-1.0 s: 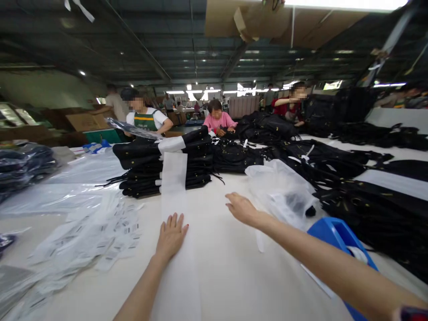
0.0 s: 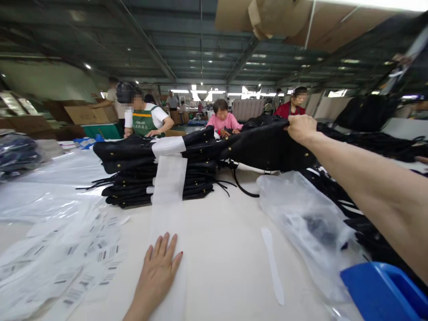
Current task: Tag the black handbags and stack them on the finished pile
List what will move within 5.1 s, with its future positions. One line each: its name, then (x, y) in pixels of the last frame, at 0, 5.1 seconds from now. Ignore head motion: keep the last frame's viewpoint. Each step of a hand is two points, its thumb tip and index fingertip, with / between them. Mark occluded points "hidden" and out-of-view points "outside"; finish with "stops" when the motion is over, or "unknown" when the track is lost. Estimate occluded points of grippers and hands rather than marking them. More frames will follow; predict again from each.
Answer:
black handbag with gold buckles: (269, 147) outside
right hand: (286, 125)/(290, 123) (192, 236)/(197, 219)

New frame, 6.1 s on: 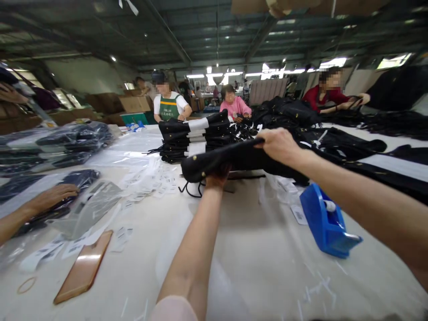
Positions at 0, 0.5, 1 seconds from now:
white foam wrapping strip: (175, 250) (175, 250) (168, 227)
black handbag with gold buckles: (241, 160) (240, 120) (235, 103)
right hand: (259, 144)/(259, 145) (256, 61)/(282, 62) (249, 33)/(263, 15)

